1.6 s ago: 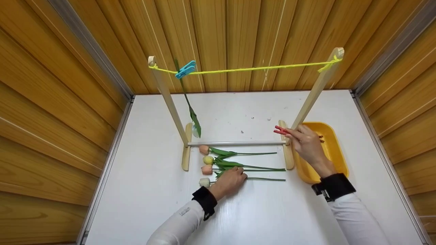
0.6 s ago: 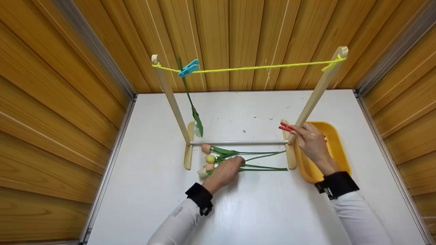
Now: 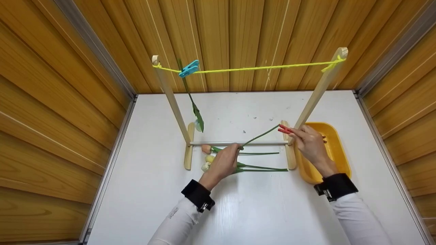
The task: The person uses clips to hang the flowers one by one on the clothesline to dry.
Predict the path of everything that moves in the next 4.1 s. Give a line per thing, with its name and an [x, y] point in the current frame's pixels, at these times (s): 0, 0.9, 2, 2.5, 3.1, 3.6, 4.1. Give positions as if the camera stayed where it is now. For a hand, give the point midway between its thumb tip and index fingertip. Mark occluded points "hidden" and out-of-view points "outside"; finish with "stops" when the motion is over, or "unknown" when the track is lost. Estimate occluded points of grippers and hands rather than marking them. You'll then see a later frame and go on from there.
white tulip: [237, 149] [231, 130] [214, 108] stops
red clothespin: [285, 129] [283, 132] [278, 135] [273, 132] [253, 119] [241, 100] [227, 75]
left hand: [244, 151] [238, 133] [222, 111] stops
right hand: [293, 135] [291, 136] [285, 139] [280, 136] [262, 122] [250, 103] [237, 76]

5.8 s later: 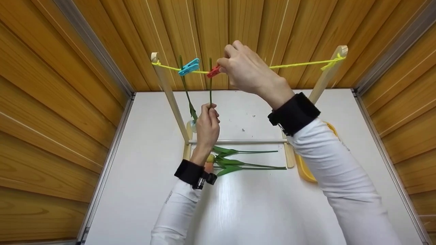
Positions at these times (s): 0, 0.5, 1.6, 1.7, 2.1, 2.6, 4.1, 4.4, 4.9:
left hand: [218, 109] [219, 109] [215, 111] [218, 114] [232, 124] [239, 134] [246, 154] [246, 155] [247, 157]
right hand: [224, 71] [227, 65] [286, 99] [288, 103] [300, 117] [314, 127] [311, 147] [310, 150] [315, 150]

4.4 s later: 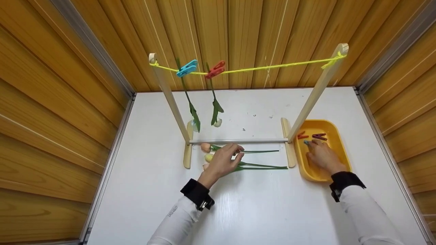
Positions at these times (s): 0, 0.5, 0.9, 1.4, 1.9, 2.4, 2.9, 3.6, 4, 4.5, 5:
light blue clothespin: [308, 143] [311, 147] [311, 147] [312, 146] [312, 139] [310, 137] [300, 137] [284, 137] stops
left hand: [247, 155] [248, 157] [250, 160] [250, 162] [250, 163] [250, 165] [251, 169] [250, 172] stops
right hand: [311, 150] [316, 149] [317, 151] [318, 150] [318, 143] [316, 141] [305, 139] [292, 140] stops

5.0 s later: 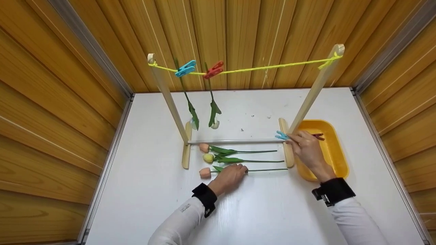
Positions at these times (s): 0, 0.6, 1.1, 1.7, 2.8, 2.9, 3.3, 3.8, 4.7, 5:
light blue clothespin: [282, 136] [284, 134] [282, 136] [280, 136] [277, 138] [277, 138] [277, 137] [274, 132] [264, 92] [253, 79]
pink tulip: [241, 171] [242, 163] [241, 151] [234, 130] [227, 111] stops
left hand: [246, 175] [247, 167] [246, 155] [241, 133] [234, 114] stops
right hand: [290, 141] [291, 138] [290, 140] [288, 140] [286, 141] [285, 141] [285, 141] [283, 135] [274, 96] [263, 80]

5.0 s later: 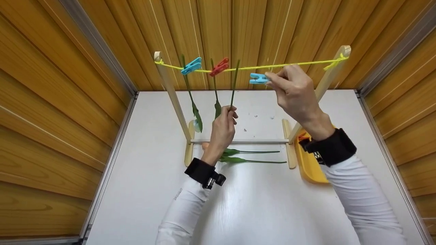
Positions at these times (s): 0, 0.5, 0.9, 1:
light blue clothespin: [259, 79] [248, 67] [242, 68] [241, 70]
right hand: [269, 80] [259, 68] [252, 68] [250, 70]

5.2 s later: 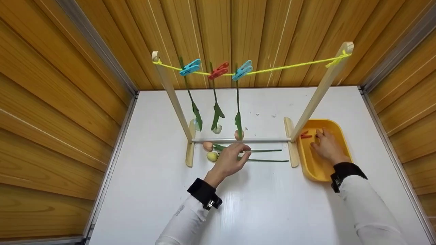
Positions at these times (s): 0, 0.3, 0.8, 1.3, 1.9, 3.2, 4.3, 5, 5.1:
dark purple clothespin: hidden hidden [316, 145] [318, 148] [318, 147] [308, 136] [295, 130] stops
left hand: [254, 153] [253, 153] [255, 156] [255, 156] [255, 158] [253, 159] [249, 162] [251, 164] [251, 164]
right hand: [318, 139] [317, 142] [316, 149] [322, 148] [323, 152] [315, 140] [301, 135] [304, 134] [304, 134]

